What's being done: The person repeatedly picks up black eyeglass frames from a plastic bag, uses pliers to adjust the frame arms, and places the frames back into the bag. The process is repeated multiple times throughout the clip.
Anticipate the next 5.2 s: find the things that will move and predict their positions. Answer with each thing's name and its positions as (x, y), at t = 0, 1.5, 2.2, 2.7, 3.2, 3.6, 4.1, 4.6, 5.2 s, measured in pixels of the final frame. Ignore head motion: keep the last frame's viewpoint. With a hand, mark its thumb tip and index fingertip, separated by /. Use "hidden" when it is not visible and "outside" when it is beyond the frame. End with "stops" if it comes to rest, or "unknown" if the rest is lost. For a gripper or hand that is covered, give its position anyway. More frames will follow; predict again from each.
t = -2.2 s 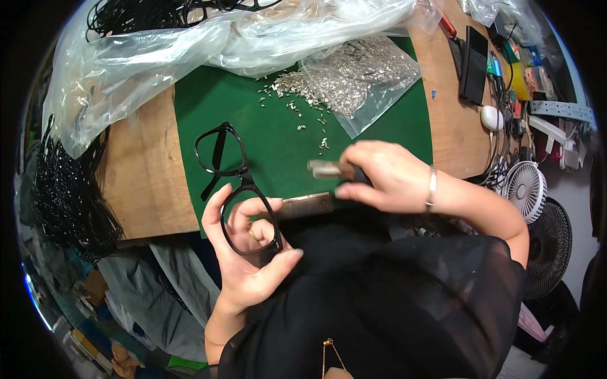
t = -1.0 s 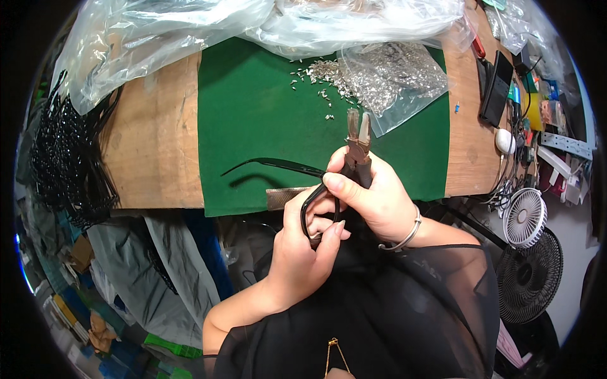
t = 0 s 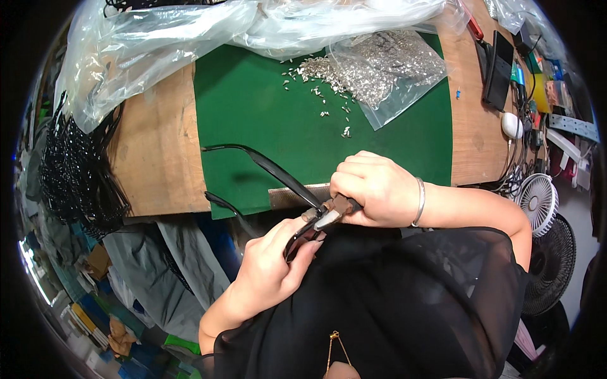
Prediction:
metal pliers with dark handles: (340, 207) (360, 140) (383, 151) (373, 151) (357, 214) (351, 206) (342, 146) (358, 166) (348, 152)
black eyeglass frame: (305, 232) (199, 185) stops
black eyeglass frame: hidden (261, 132) (295, 128) (306, 123) (291, 139) (296, 137) (282, 177) (329, 194) (328, 204)
left hand: (314, 243)/(314, 216) (298, 206)/(230, 142) (344, 206)/(269, 139) (352, 200)/(285, 133) (333, 225)/(265, 144) (336, 216)/(275, 139) (312, 236)/(267, 177) (332, 219)/(319, 195) (336, 230)/(317, 188)
right hand: (337, 220)/(342, 195) (365, 155)/(363, 136) (361, 173)/(365, 159) (347, 189)/(347, 181) (353, 239)/(360, 215) (353, 223)/(364, 200) (352, 156)/(354, 142) (343, 182)/(347, 170) (323, 183)/(326, 182)

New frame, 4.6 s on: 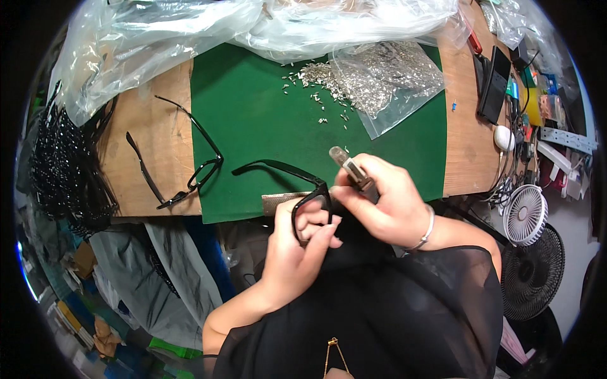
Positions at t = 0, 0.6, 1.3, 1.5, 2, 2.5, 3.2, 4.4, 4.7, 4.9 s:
metal pliers with dark handles: (357, 175) (349, 161) (365, 188) (340, 229) (336, 225) (324, 186) (358, 175) (350, 155) (344, 155) (368, 151)
black eyeglass frame: (325, 203) (326, 214) (309, 231) (311, 242) (302, 249) (200, 164) (187, 190) stops
black eyeglass frame: hidden hidden hidden hidden hidden hidden hidden (279, 169) (284, 161) (299, 155)
left hand: (327, 228)/(316, 204) (332, 240)/(314, 197) (317, 266)/(307, 218) (317, 275)/(316, 238) (311, 261)/(313, 238) (207, 170)/(194, 153) outside (314, 249)/(231, 168) (331, 251)/(246, 162) (347, 239)/(271, 161)
right hand: (342, 192)/(346, 179) (323, 192)/(325, 191) (336, 228)/(339, 206) (338, 243)/(336, 225) (337, 236)/(341, 213) (320, 208)/(328, 186) (361, 185)/(360, 163) (358, 163)/(359, 153) (354, 164)/(356, 153) (362, 171)/(365, 159)

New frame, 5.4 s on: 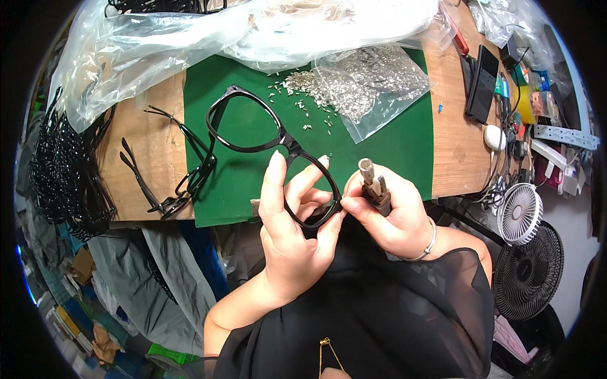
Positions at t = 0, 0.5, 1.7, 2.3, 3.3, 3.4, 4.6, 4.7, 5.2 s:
metal pliers with dark handles: (375, 189) (358, 182) (334, 146) (354, 179) (345, 224) (344, 226) (321, 186) (335, 179) (339, 190)
black eyeglass frame: (291, 146) (308, 145) (283, 197) (321, 207) (304, 234) (306, 234) (191, 189) (191, 191) hidden
left hand: (338, 212)/(277, 154) (338, 230)/(279, 147) (306, 248)/(260, 185) (324, 230)/(306, 196) (310, 272)/(305, 229) (311, 273)/(309, 232) (194, 192)/(186, 176) (195, 195)/(187, 180) outside
right hand: (342, 204)/(349, 191) (335, 220)/(330, 210) (337, 161)/(346, 151) (325, 193)/(330, 189) (337, 234)/(334, 216) (336, 239)/(331, 222) (315, 207)/(321, 186) (326, 200)/(330, 179) (351, 197)/(341, 171)

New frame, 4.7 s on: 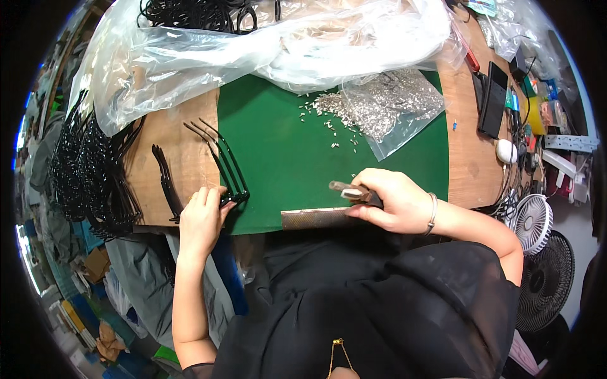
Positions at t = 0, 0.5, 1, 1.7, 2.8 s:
metal pliers with dark handles: (361, 194) (364, 205) (373, 180) (364, 172) (370, 244)
black eyeglass frame: (224, 200) hidden hidden (211, 205) (211, 205)
black eyeglass frame: hidden hidden (236, 77) (317, 176) (319, 177)
left hand: (227, 203)/(220, 189) (306, 10)/(289, 16) (157, 70)/(259, 23) (344, 250)/(289, 173) (343, 252)/(296, 181)
right hand: (353, 213)/(357, 194) (374, 211)/(366, 187) (377, 192)/(377, 177) (367, 186)/(368, 175) (361, 263)/(364, 246)

